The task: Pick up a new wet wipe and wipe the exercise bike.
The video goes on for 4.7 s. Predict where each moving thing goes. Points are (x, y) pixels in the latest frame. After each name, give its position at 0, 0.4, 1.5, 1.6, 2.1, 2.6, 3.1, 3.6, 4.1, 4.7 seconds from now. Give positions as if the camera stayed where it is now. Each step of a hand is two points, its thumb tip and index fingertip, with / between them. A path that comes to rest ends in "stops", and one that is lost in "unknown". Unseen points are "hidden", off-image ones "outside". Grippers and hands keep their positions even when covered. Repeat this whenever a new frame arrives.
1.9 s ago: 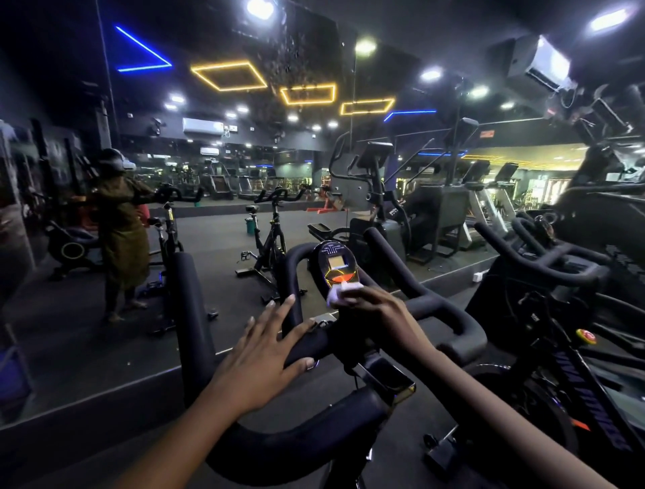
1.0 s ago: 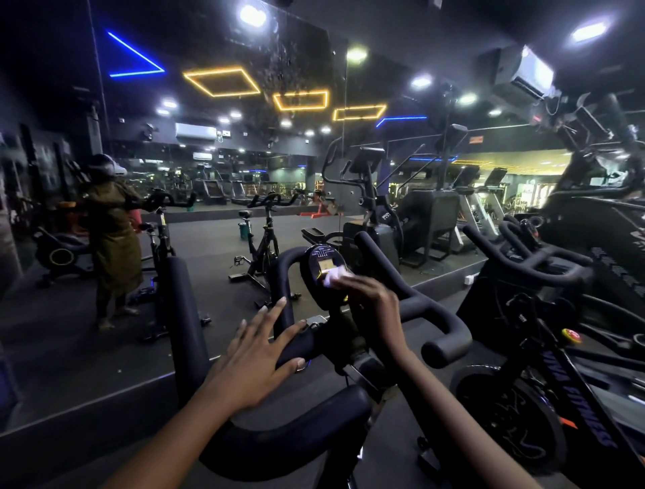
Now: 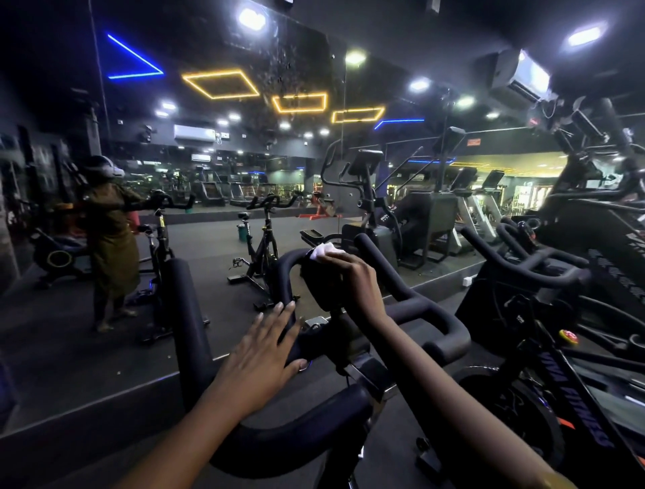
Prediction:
white wet wipe: (324, 251) (343, 301) (367, 361) (369, 365) (379, 360) (355, 344) (370, 340) (395, 368) (400, 373) (404, 413)
left hand: (303, 372)/(289, 355) (305, 362)/(297, 332) (304, 371)/(305, 331) (306, 373)/(309, 334) (305, 380)/(303, 351) (316, 374)/(323, 323) (316, 381)/(327, 331) (316, 377)/(326, 330) (316, 377)/(326, 331) (322, 381)/(334, 334)
right hand: (323, 280)/(316, 265) (347, 317)/(334, 307) unknown

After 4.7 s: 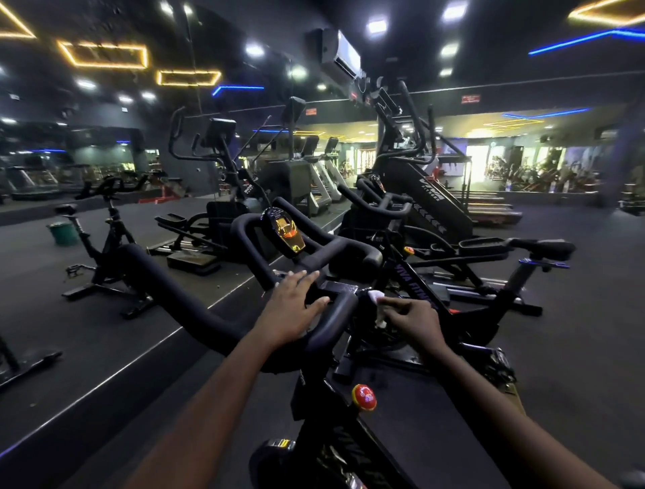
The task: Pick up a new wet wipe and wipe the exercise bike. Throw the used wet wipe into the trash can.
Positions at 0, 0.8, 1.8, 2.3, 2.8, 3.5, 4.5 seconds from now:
white wet wipe: (375, 296) outside outside outside outside outside outside
left hand: (325, 294)/(317, 265) outside outside outside outside outside outside
right hand: (386, 311)/(377, 301) outside outside outside outside outside outside

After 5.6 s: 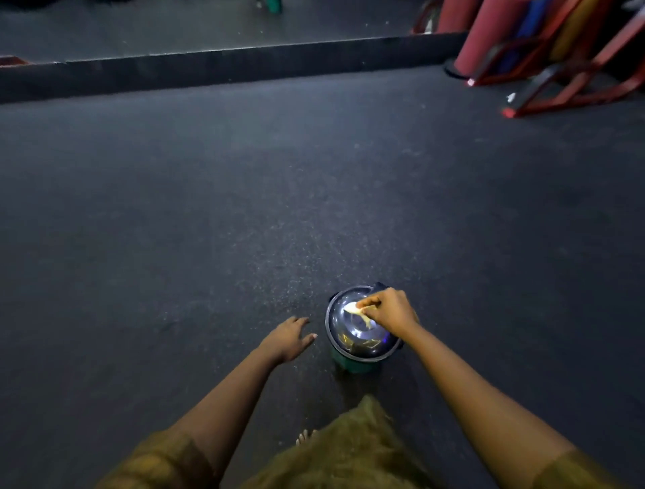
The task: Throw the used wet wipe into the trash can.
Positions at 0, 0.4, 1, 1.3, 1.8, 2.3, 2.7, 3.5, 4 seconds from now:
white wet wipe: (356, 311) (344, 290) (343, 285) (341, 286) (331, 270) (338, 285) (353, 310) (384, 308) (383, 294)
black lid of the green trash can: (363, 323) (363, 323) (363, 323) (363, 323) (363, 323) (363, 323) (363, 323) (370, 303) (391, 272)
left hand: (316, 332)/(308, 315) (311, 312)/(306, 299) (308, 306)/(303, 294) (309, 306)/(305, 294) (310, 288)/(304, 279) (312, 301)/(307, 292) (315, 324)/(317, 326) (347, 309)/(349, 311) (379, 265)/(378, 265)
right hand: (365, 311)/(359, 309) (355, 292)/(348, 289) (351, 284)/(348, 282) (351, 286)/(347, 283) (339, 269)/(334, 267) (348, 286)/(344, 284) (361, 311)/(357, 309) (391, 310)/(389, 306) (385, 297)/(384, 291)

